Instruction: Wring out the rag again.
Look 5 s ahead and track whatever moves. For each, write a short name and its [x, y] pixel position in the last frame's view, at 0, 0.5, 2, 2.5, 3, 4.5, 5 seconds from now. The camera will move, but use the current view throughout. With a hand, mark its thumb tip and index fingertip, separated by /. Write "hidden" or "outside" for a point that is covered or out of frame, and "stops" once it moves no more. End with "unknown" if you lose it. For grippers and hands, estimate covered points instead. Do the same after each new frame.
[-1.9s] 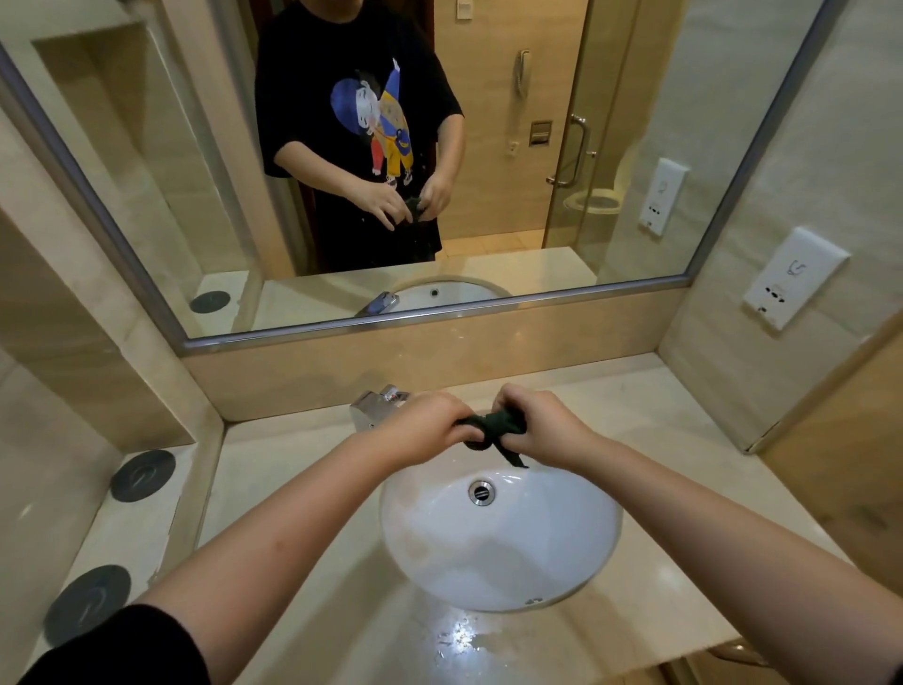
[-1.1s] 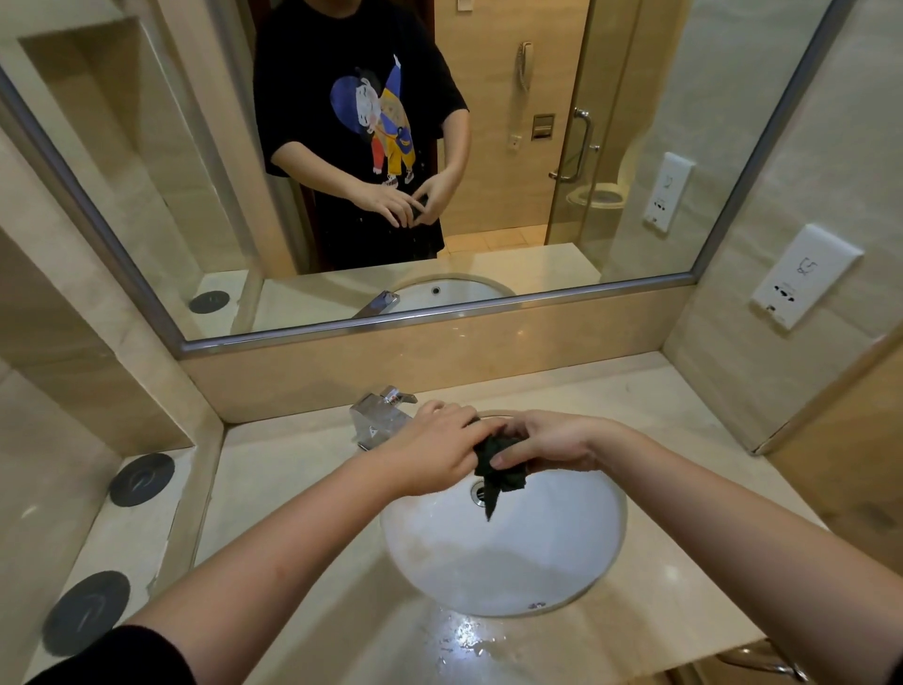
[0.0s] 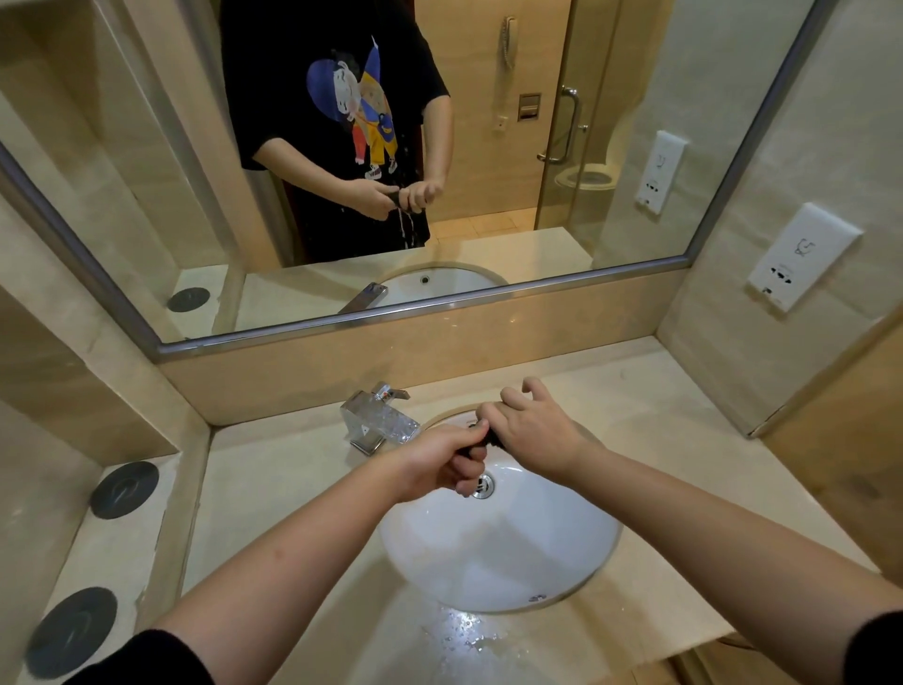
dark green rag: [488, 435] [483, 430] [491, 438] [495, 448] [490, 454] [493, 459] [481, 473]
left hand: [492, 423]/[479, 444] [481, 430]/[477, 405] [484, 422]/[485, 451] [478, 457]/[474, 434] [484, 431]/[475, 458] [487, 441]/[468, 476] [479, 451]/[473, 491]
right hand: [500, 416]/[501, 420] [488, 448]/[493, 438] [501, 440]/[503, 431] [497, 483]/[493, 468] [510, 448]/[513, 449] [519, 461]/[523, 462] [525, 458]/[520, 461]

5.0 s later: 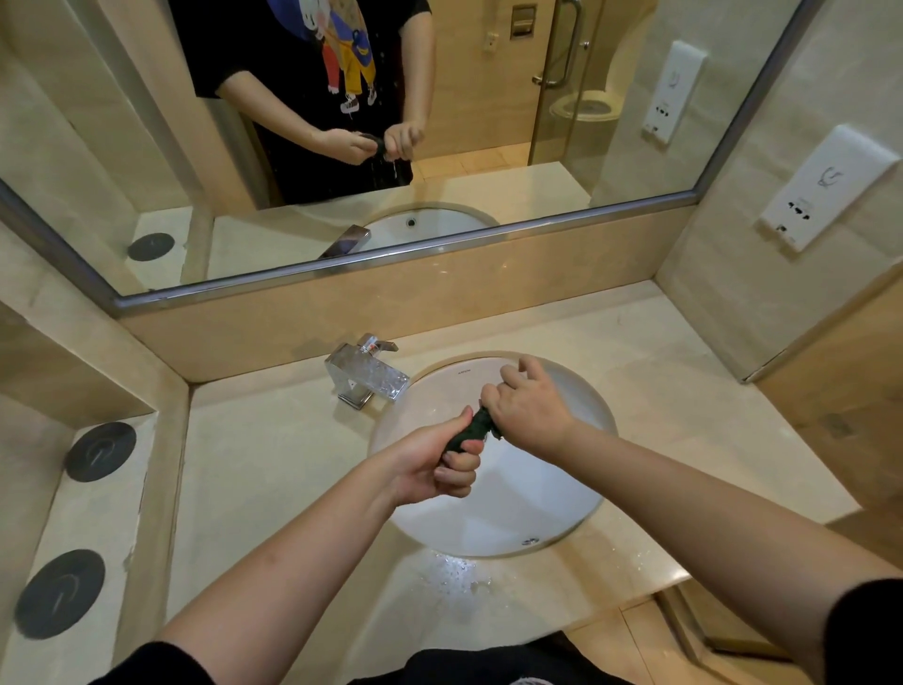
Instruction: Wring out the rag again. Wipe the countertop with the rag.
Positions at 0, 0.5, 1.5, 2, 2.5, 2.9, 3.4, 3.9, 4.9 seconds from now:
dark green rag: [476, 428] [497, 472] [652, 525] [674, 522] [619, 529] [413, 588] [553, 547] [276, 639] [529, 539]
left hand: [474, 406]/[468, 448] [472, 469]/[481, 456] [484, 674]/[488, 623] [509, 654]/[505, 618] [417, 655]/[410, 610] [346, 666]/[342, 620] outside/[268, 663] outside [409, 619]/[408, 583]
right hand: [521, 411]/[516, 414] [508, 487]/[493, 472] [638, 546]/[631, 508] [651, 545]/[653, 503] [599, 552]/[606, 514] [388, 649]/[392, 589] [528, 573]/[547, 537] outside/[259, 667] [511, 576]/[520, 538]

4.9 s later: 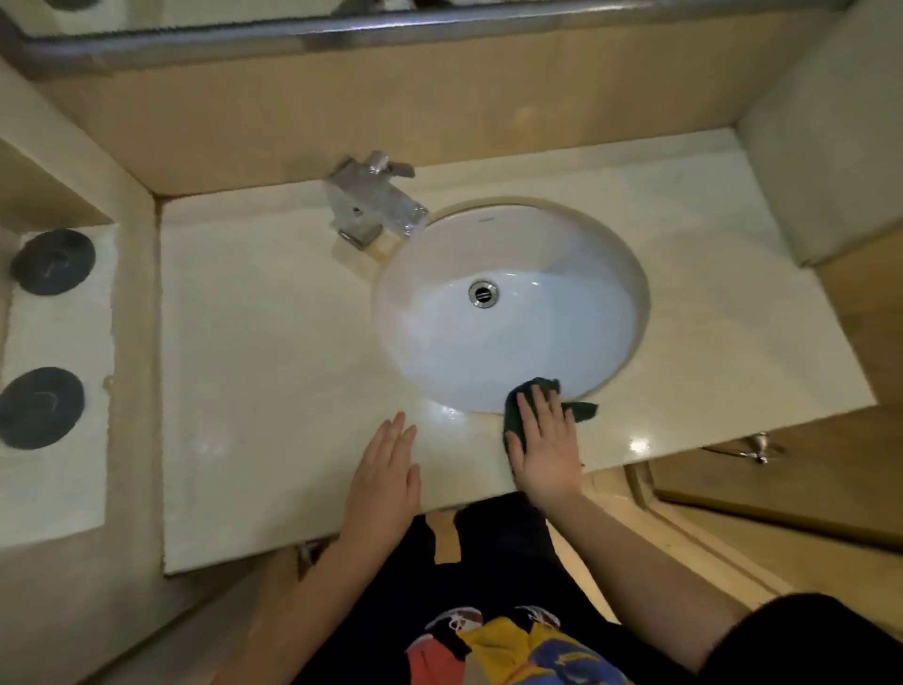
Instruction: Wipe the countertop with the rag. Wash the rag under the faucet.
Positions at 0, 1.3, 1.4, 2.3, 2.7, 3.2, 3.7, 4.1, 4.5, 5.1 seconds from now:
dark green rag: [536, 401] [670, 172] [638, 159] [508, 249] [464, 267] [423, 265] [442, 270] [421, 272] [416, 280] [409, 279]
left hand: [410, 463]/[409, 431] [584, 319]/[563, 303] [565, 311]/[544, 297] [497, 295]/[462, 262] [431, 268]/[434, 266] [400, 267]/[402, 259] [413, 267]/[411, 265] [403, 259]/[400, 257] [405, 291]/[394, 282] [389, 274]/[393, 270]
right hand: [514, 433]/[525, 400] [651, 202]/[663, 177] [624, 187]/[633, 162] [501, 235]/[488, 219] [447, 249]/[444, 250] [401, 155]/[401, 159] [460, 219]/[449, 222] [422, 270]/[421, 257] [429, 251]/[416, 261] [422, 252]/[411, 250]

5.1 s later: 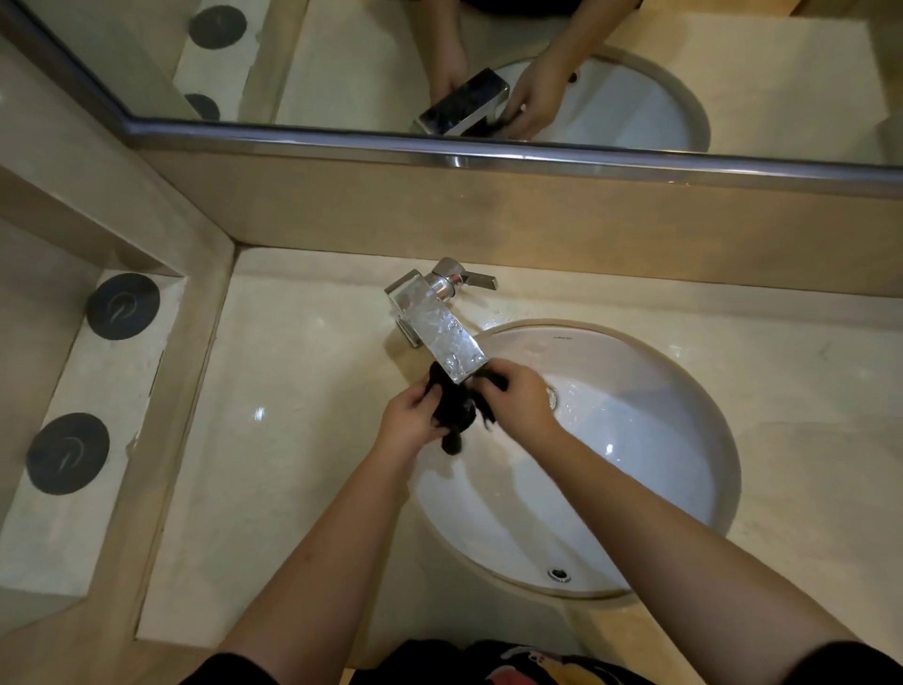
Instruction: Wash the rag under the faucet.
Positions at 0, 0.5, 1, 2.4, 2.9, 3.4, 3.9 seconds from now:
left hand: [437, 390]/[444, 383] [419, 399]/[435, 396] [464, 416]/[446, 406] [427, 404]/[416, 407] [458, 401]/[473, 390] [455, 397]/[467, 382] [452, 402]/[461, 395]
right hand: [478, 382]/[467, 377] [484, 379]/[474, 381] [493, 367]/[489, 382] [492, 364]/[492, 378] [482, 397]/[461, 380] [505, 406]/[485, 363] [457, 403]/[457, 393]

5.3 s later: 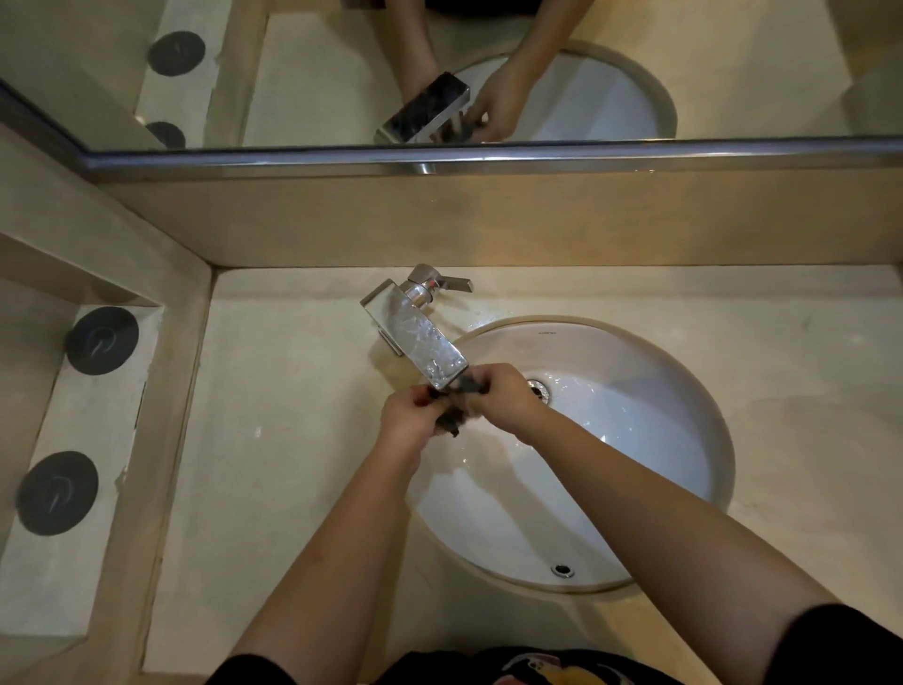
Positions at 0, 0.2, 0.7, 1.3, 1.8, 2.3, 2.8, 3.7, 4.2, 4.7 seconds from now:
dark green rag: [451, 405] [449, 409] [447, 394] [435, 399] [448, 399] [447, 404] [458, 394] [451, 396] [454, 401] [452, 412]
left hand: [447, 402]/[454, 398] [448, 408]/[450, 404] [437, 411]/[432, 389] [455, 384]/[447, 378] [441, 394]/[436, 380] [441, 393]/[440, 395] [412, 381]/[416, 371] [468, 417]/[447, 378] [454, 409]/[451, 384] [453, 396]/[444, 388]
right hand: [456, 402]/[452, 392] [470, 401]/[454, 391] [462, 403]/[464, 371] [456, 404]/[445, 403] [458, 410]/[454, 371] [453, 413]/[445, 406] [465, 401]/[462, 368] [465, 380]/[454, 372] [471, 403]/[471, 390] [453, 406]/[453, 392]

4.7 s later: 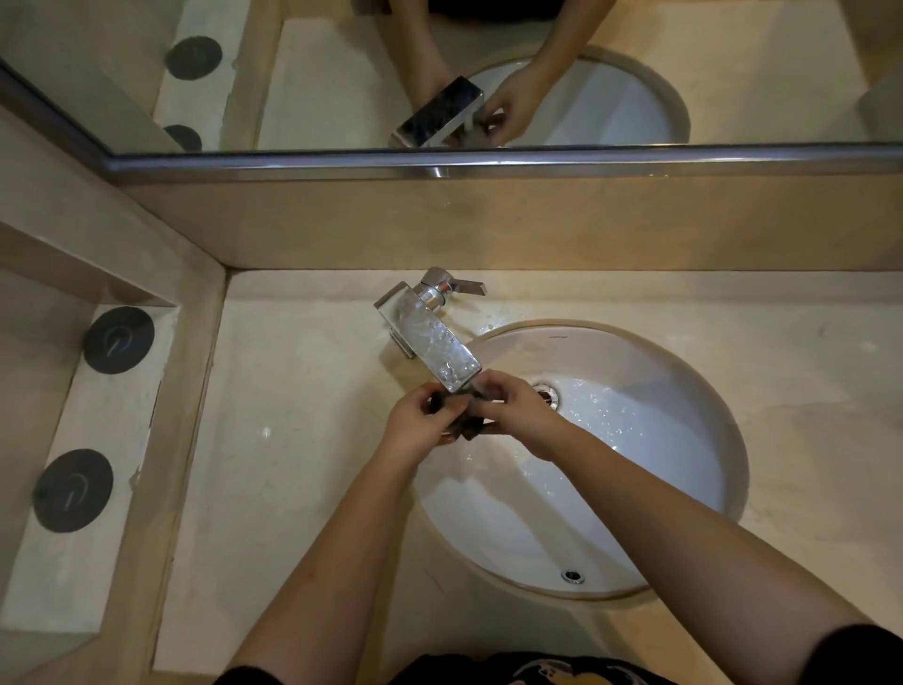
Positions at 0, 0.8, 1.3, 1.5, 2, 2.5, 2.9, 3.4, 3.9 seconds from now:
dark green rag: [463, 415] [456, 416] [463, 397] [469, 407] [470, 406] [457, 409] [459, 409] [467, 410] [477, 418]
left hand: [464, 400]/[455, 391] [455, 402]/[452, 403] [464, 416]/[459, 392] [463, 417]/[465, 406] [470, 421]/[462, 397] [435, 400]/[424, 407] [468, 428]/[455, 386] [468, 419]/[480, 410] [472, 414]/[478, 406]
right hand: [464, 409]/[464, 395] [470, 421]/[461, 416] [469, 413]/[467, 389] [475, 423]/[469, 411] [492, 416]/[474, 400] [472, 389]/[467, 390] [476, 407]/[460, 386] [475, 385]/[476, 364] [478, 409]/[485, 405]

